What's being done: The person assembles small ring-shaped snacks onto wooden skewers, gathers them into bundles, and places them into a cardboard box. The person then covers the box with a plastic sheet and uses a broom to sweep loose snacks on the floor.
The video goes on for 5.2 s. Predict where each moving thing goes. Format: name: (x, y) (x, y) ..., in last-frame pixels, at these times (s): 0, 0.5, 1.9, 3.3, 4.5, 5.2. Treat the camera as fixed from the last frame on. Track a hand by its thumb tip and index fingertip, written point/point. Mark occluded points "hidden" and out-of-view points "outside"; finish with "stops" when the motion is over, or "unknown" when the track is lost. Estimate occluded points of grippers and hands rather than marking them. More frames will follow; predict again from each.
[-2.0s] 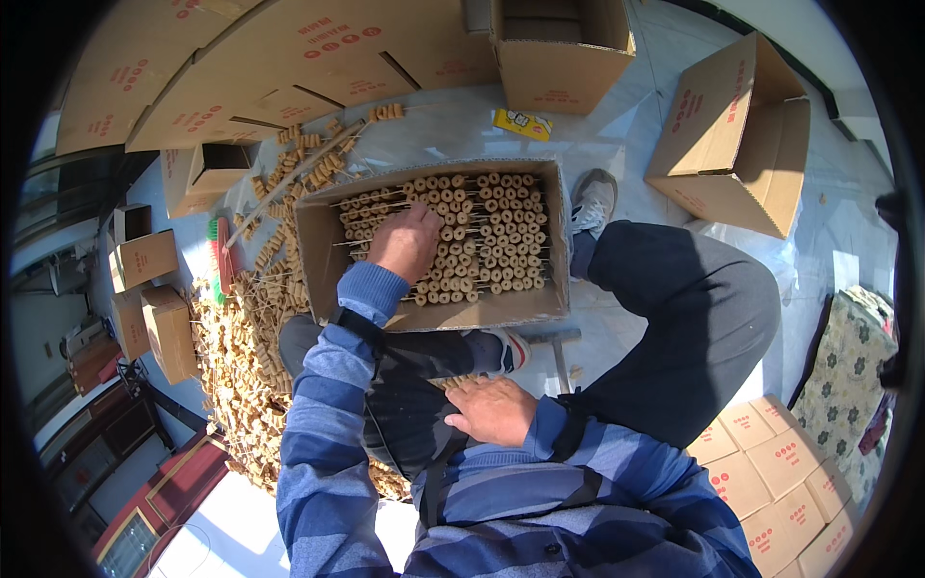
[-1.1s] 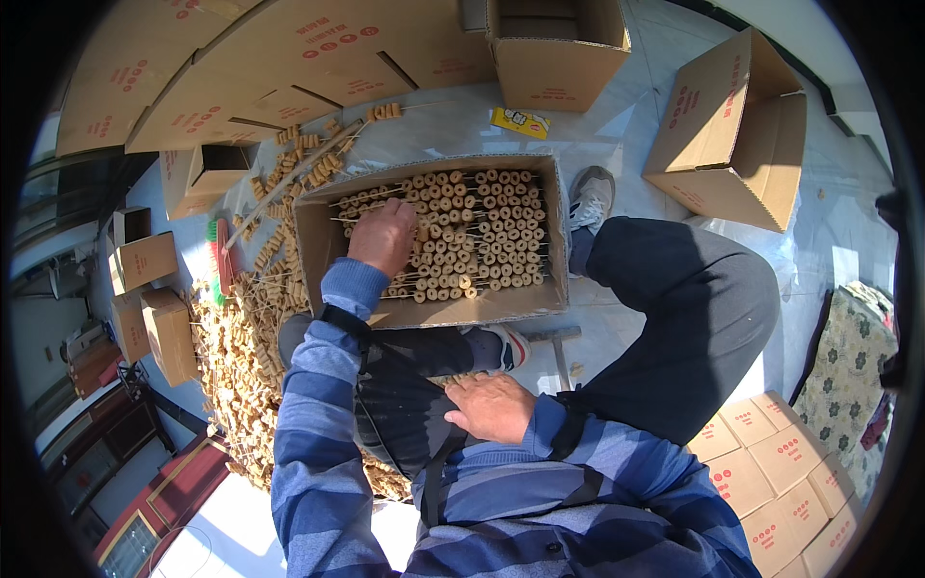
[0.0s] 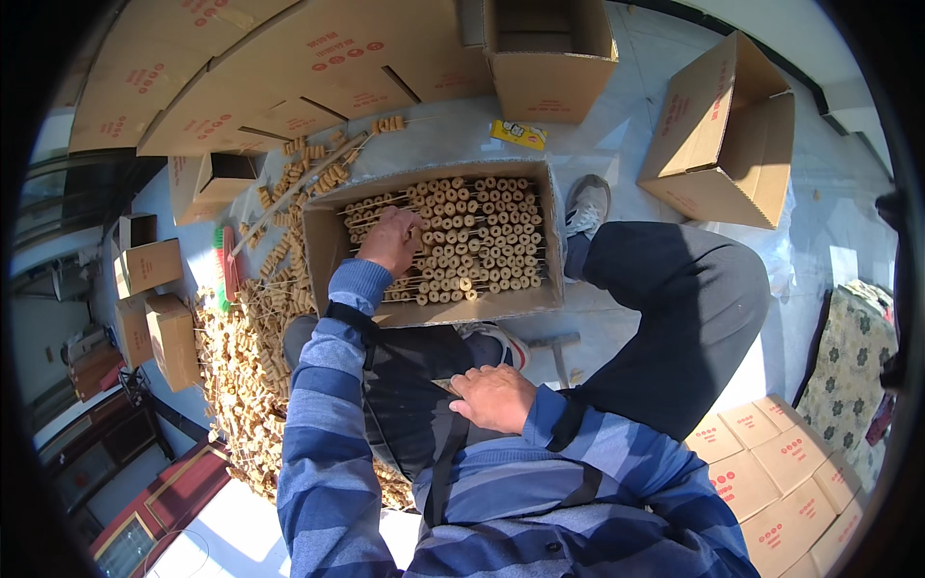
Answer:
left hand: (413, 241)/(418, 226) (414, 243)/(415, 232) (400, 261)/(406, 235) (392, 245)/(386, 228) (349, 268)/(330, 262) (511, 297)/(471, 225)
right hand: (456, 406)/(466, 389) (459, 399)/(471, 385) (469, 240)/(486, 236) (480, 214)/(492, 213) (554, 217)/(561, 222) (551, 411)/(562, 397)

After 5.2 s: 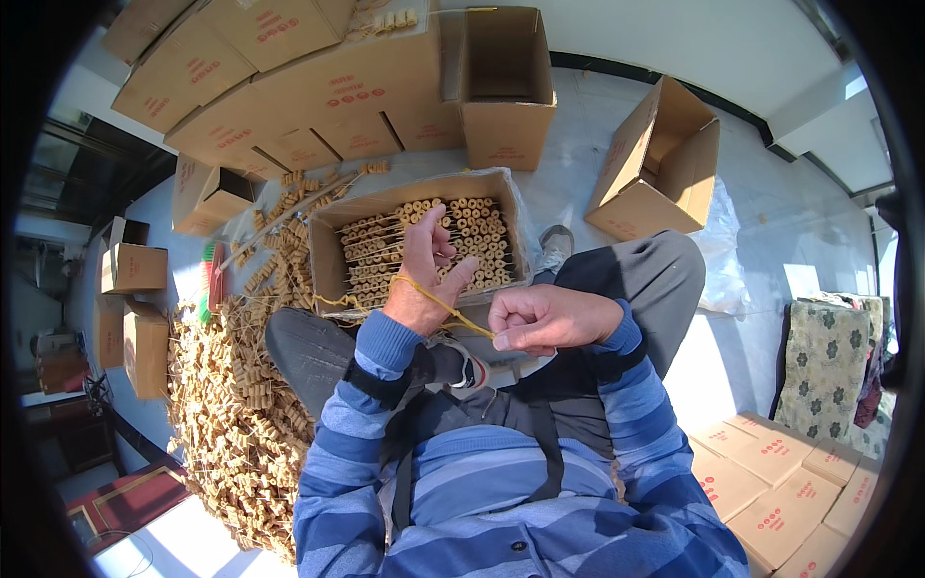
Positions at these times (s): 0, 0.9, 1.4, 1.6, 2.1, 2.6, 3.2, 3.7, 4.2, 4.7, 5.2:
clear plastic sheet: (516, 224) (516, 224) (523, 235) (524, 221) (468, 235) (426, 261) (427, 270) (421, 274) (451, 245) (417, 248) (378, 260)
yellow cord: (426, 296) (404, 405) stops
left hand: (469, 268)/(441, 211) (327, 490)/(323, 475) (362, 261)/(360, 238) (432, 237)/(427, 197) (421, 238)/(427, 234) (417, 291)/(413, 286) (330, 283)/(318, 273) (429, 361)/(422, 332) (367, 265)/(361, 268) (501, 264)/(475, 216) (491, 275)/(487, 260)
right hand: (505, 344)/(514, 339) (523, 245)/(523, 238) (527, 211)/(524, 214) (547, 182)/(540, 182) (544, 256)/(545, 265) (569, 250)/(574, 257) (561, 248)/(573, 257) (565, 209)/(553, 224) (551, 192)/(544, 199) (532, 188)/(513, 200) (388, 260)/(376, 238)

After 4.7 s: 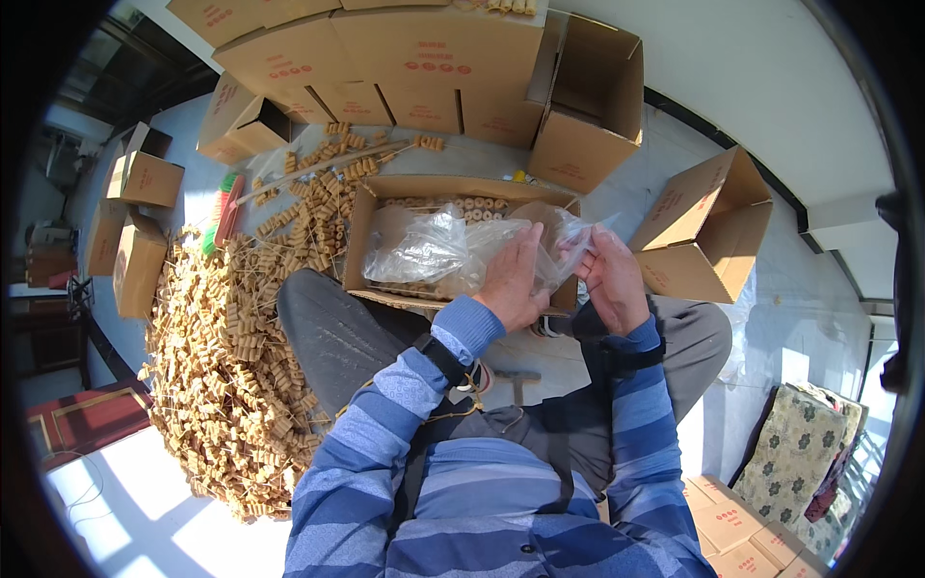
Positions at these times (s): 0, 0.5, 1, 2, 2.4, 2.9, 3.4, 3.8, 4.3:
open cardboard box of snack skewers: (462, 244) (462, 244) (462, 244) (462, 244) (462, 244) (462, 244) (462, 244) (462, 244) (485, 246)
clear plastic sheet: (470, 249) (428, 249) (461, 242) (465, 233) (479, 238) (476, 245) (484, 245) (485, 236) (488, 234)
left hand: (545, 286)/(533, 231) (533, 294)/(531, 277) (464, 267)/(466, 250) (452, 285)/(469, 260) (466, 234)/(479, 206) (473, 221)/(470, 209) (476, 212)/(474, 208) (475, 218)/(477, 199) (378, 241)/(360, 229)
right hand: (603, 223)/(581, 230) (438, 254)/(433, 227) (508, 209)/(508, 204) (502, 237)/(487, 214) (493, 226)/(487, 206) (491, 231)/(491, 207) (483, 222)/(498, 208) (486, 225)/(511, 205) (637, 162)/(650, 176)

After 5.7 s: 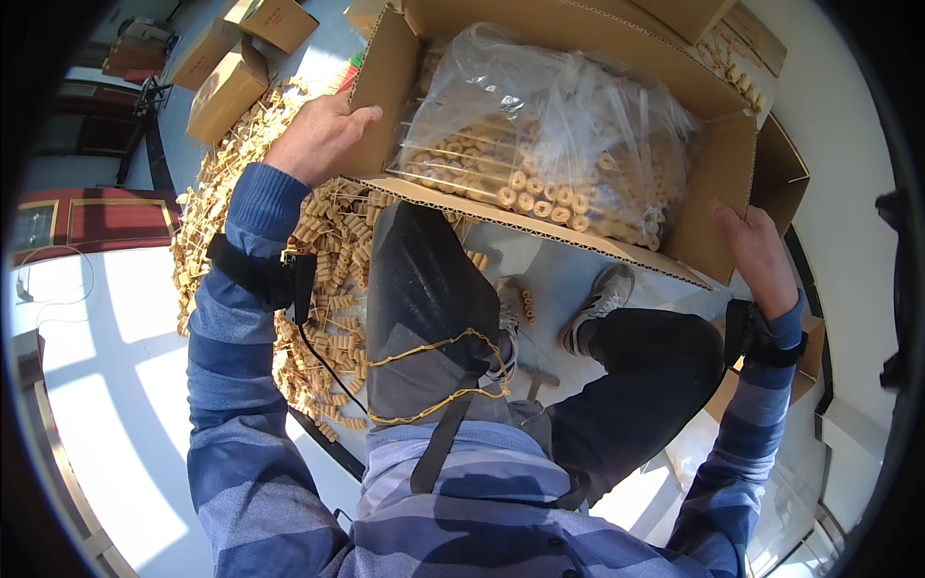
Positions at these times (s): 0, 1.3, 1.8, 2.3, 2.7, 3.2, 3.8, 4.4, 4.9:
open cardboard box of snack skewers: (556, 137) (327, 274) (335, 268) (305, 262) (340, 295) (324, 334) (339, 387) (346, 402) (340, 376)
clear plastic sheet: (549, 130) (343, 283) (356, 276) (334, 277) (353, 297) (329, 339) (336, 396) (336, 415) (310, 405)
left hand: (377, 118)/(365, 120) (264, 382)/(264, 390) (276, 360)/(271, 365) (469, 224)/(418, 244) (459, 268)/(452, 275) (431, 326)/(420, 319) (444, 417)/(441, 443) (447, 447)/(452, 471) (422, 345)/(392, 341)
right hand: (720, 206)/(718, 226) (459, 210)/(485, 207) (442, 196)/(478, 202) (504, 105)/(500, 122) (531, 85)/(518, 102) (540, 71)/(524, 91) (547, 67)/(529, 87) (558, 61)/(537, 81) (566, 59)/(540, 78)

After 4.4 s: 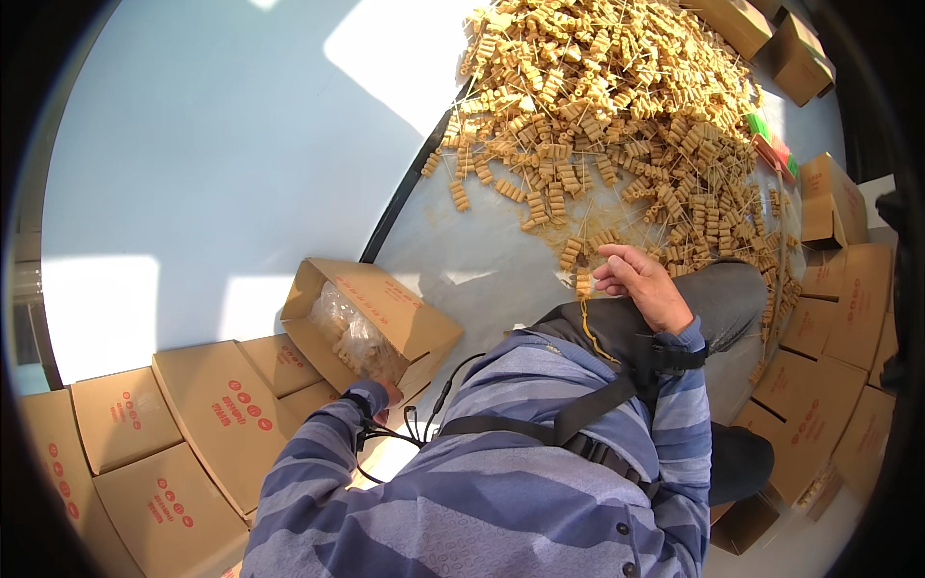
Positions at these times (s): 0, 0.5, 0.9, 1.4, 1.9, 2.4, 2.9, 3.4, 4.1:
open cardboard box of snack skewers: (369, 331) (395, 331) (378, 331) (371, 323) (366, 365) stops
clear plastic sheet: (351, 327) (368, 319) (336, 309) (332, 307) hidden hidden hidden hidden hidden
red and green broom with wooden handle: (781, 210) (781, 210) (781, 210) (781, 210) (781, 210) (781, 210) (781, 210) (781, 210) (787, 236)
left hand: (400, 392)/(391, 408) (432, 328)/(417, 311) (401, 318)/(388, 304) (423, 324)/(412, 316) (455, 293)/(450, 281) (609, 268)/(615, 244) (638, 317)/(659, 289) (701, 336)/(746, 306) (672, 343)/(706, 293)
right hand: (613, 258)/(599, 251) (617, 261)/(600, 254) (627, 262)/(612, 254) (621, 269)/(611, 264) (623, 282)/(611, 269) (778, 516)/(784, 497) (722, 519)/(724, 505) (798, 461)/(796, 454) (764, 349)/(772, 345)

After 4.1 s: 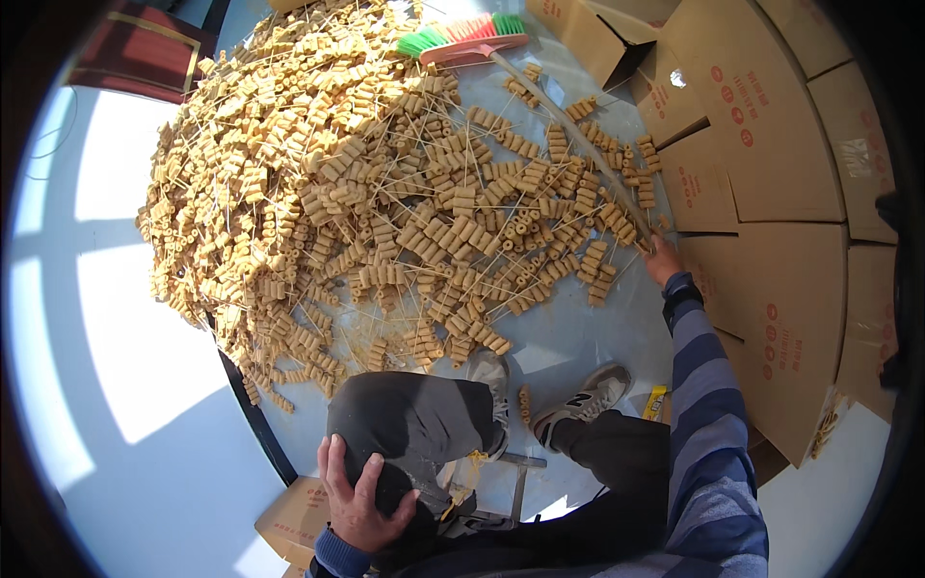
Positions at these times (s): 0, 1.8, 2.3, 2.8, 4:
red and green broom with wooden handle: (556, 116) (325, 446) (359, 454) (338, 438) (332, 456)
left hand: (408, 497)/(377, 458) (322, 511)/(342, 513) (317, 489)/(329, 490) (302, 466)/(311, 462) (293, 488)/(305, 486)
right hand: (646, 253)/(655, 233) outside/(473, 558) (872, 364)/(849, 301) unknown

